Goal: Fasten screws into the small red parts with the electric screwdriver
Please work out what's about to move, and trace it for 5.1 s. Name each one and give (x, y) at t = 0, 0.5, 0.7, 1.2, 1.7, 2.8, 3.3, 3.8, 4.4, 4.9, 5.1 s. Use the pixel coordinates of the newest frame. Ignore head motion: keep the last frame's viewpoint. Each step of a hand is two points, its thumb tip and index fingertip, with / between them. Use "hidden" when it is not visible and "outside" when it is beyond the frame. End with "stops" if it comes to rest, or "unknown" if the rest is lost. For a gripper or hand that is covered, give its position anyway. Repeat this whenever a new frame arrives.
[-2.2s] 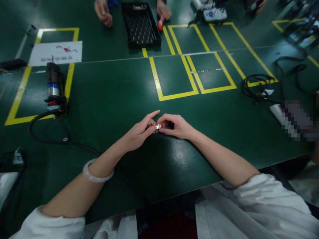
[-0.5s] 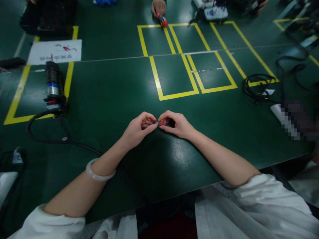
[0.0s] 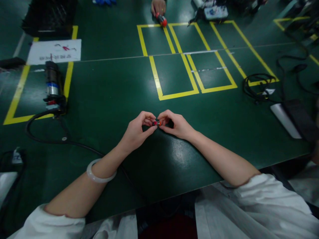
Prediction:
black corded electric screwdriver with blue and silver band: (53, 86) (53, 86) (53, 86) (53, 86) (53, 86) (55, 87) (99, 88) (154, 101) stops
left hand: (157, 127)/(155, 120) (157, 127)/(155, 120) (157, 127)/(155, 120) (157, 127)/(155, 123) (154, 124)/(154, 121) (77, 110)/(57, 100) (117, 111)/(104, 96) (157, 128)/(152, 106) (157, 128)/(152, 107) (160, 124)/(150, 106) (161, 121)/(150, 107)
right hand: (161, 128)/(159, 122) (160, 128)/(158, 123) (160, 127)/(158, 123) (160, 128)/(158, 123) (162, 124)/(161, 121) (162, 124)/(161, 120) (163, 123)/(161, 119) (163, 123)/(162, 120) (162, 122)/(159, 120) (164, 121)/(160, 119) (164, 120)/(161, 120)

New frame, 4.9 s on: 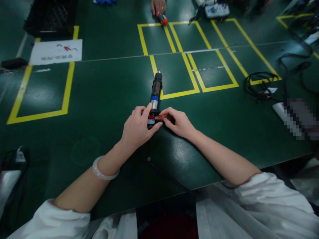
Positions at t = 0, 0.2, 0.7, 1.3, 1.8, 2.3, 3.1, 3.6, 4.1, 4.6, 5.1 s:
black corded electric screwdriver with blue and silver band: (155, 99) (155, 99) (151, 99) (70, 88) (46, 88) stops
small red switch part with metal clip: (158, 118) (158, 118) (148, 117) (73, 104) (53, 103) (60, 95) (159, 122) stops
left hand: (160, 123)/(151, 105) (161, 120)/(151, 106) (150, 119)/(145, 101) (85, 103)/(67, 90) (65, 104)/(49, 99) (70, 97)/(66, 91) (160, 119)/(159, 115) (161, 121)/(159, 120) (161, 124)/(158, 119) stops

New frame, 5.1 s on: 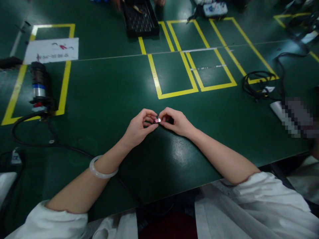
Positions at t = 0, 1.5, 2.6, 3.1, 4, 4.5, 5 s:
black corded electric screwdriver with blue and silver band: (39, 88) (39, 88) hidden hidden (130, 94) (151, 100) (151, 100)

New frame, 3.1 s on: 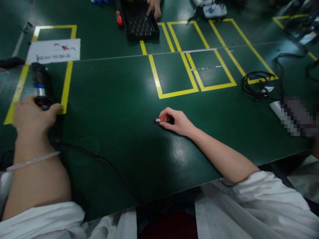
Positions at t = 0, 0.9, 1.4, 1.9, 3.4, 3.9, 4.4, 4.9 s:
black corded electric screwdriver with blue and silver band: hidden (130, 94) (151, 99) (151, 99) (150, 98) (98, 91) (67, 87) (32, 82)
small red switch part with metal clip: (158, 120) (158, 120) (161, 119) (161, 116) (151, 117) (101, 109) (73, 100) (40, 89)
right hand: (160, 124)/(161, 120) (161, 123)/(161, 120) (163, 123)/(164, 120) (164, 120)/(164, 117) stops

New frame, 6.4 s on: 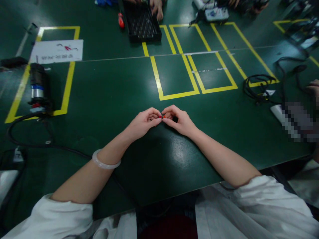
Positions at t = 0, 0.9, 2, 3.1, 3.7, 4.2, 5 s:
black corded electric screwdriver with blue and silver band: (37, 89) (37, 89) (37, 89) (37, 89) (37, 89) (70, 85) (91, 83)
left hand: (164, 120)/(162, 118) (163, 119)/(160, 115) (162, 119)/(160, 114) (162, 120)/(160, 116) (135, 103)/(133, 98) unknown

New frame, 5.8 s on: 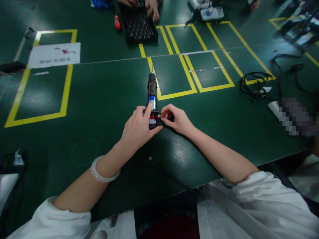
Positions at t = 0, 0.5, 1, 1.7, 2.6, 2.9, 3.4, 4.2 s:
black corded electric screwdriver with blue and silver band: (152, 100) (152, 100) (152, 99) (148, 98) hidden hidden (35, 76) (35, 76)
small red switch part with metal clip: (160, 116) (158, 118) (158, 117) (151, 118) hidden hidden (64, 88) (159, 119)
left hand: (159, 126)/(151, 104) (160, 125)/(150, 104) (160, 119)/(151, 100) (155, 119)/(149, 99) unknown

